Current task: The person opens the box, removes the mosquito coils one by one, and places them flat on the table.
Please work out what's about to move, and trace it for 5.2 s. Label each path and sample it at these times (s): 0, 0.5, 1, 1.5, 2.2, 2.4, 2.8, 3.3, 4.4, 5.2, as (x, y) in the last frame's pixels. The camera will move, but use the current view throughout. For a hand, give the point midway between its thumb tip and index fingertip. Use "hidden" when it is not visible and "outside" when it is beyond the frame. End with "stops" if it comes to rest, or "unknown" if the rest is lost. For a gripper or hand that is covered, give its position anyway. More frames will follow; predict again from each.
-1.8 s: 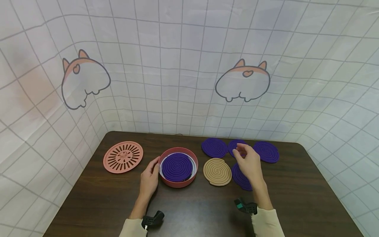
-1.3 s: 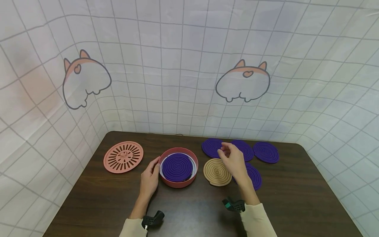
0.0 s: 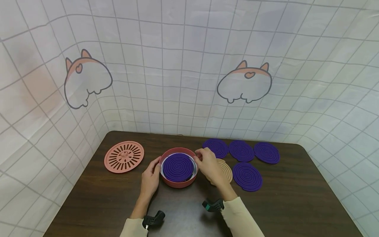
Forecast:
right hand: (194, 154) (190, 156) (190, 157) (190, 158) (190, 158) (189, 158) (189, 158) (187, 156) (184, 160) (183, 161)

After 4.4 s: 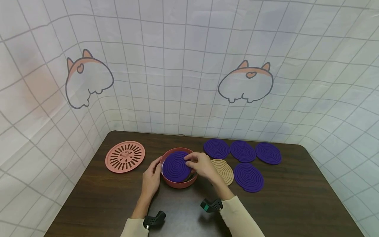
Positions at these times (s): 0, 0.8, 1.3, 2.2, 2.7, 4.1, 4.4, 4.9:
purple mosquito coil: (177, 167) (177, 166) (180, 164) (186, 162) (197, 160) (224, 158) (230, 157) (242, 156)
right hand: (185, 160) (184, 161) (187, 159) (194, 158) (205, 157) (232, 157) (239, 156) (249, 156)

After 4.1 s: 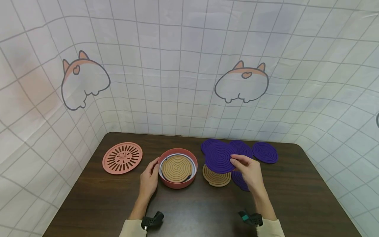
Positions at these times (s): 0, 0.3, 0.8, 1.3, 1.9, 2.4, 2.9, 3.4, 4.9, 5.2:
purple mosquito coil: (221, 157) (227, 157) (239, 155) (249, 155) (257, 157) (264, 160) (271, 165) (275, 170) (278, 176) (277, 176)
right hand: (229, 156) (236, 155) (245, 155) (255, 156) (262, 158) (269, 161) (274, 165) (278, 170) (281, 177) (280, 177)

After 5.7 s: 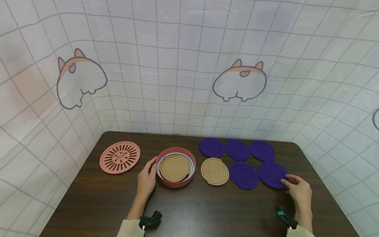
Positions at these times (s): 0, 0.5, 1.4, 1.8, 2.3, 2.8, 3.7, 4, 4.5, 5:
right hand: (280, 176) (279, 177) (281, 167) (278, 161) (267, 154) (250, 147) (224, 144) (215, 147) (204, 149) (193, 152)

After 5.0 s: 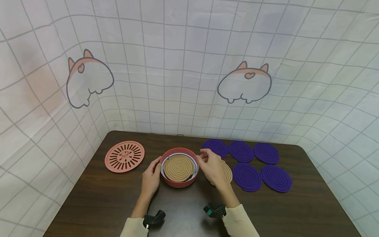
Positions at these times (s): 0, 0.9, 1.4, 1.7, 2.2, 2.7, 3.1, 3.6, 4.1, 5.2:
right hand: (197, 152) (186, 157) (186, 161) (185, 161) (185, 159) (186, 157) (183, 159) (183, 161) (183, 162) (189, 159)

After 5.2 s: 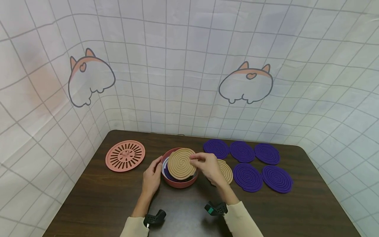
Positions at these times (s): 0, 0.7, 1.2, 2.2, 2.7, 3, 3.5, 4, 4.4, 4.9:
tan mosquito coil: (182, 163) (191, 162) (199, 163) (213, 171) (213, 179) (214, 183) (217, 190) (221, 197) (220, 202) (220, 203)
right hand: (189, 159) (199, 158) (206, 159) (221, 167) (221, 175) (222, 178) (226, 184) (228, 191) (227, 196) (229, 195)

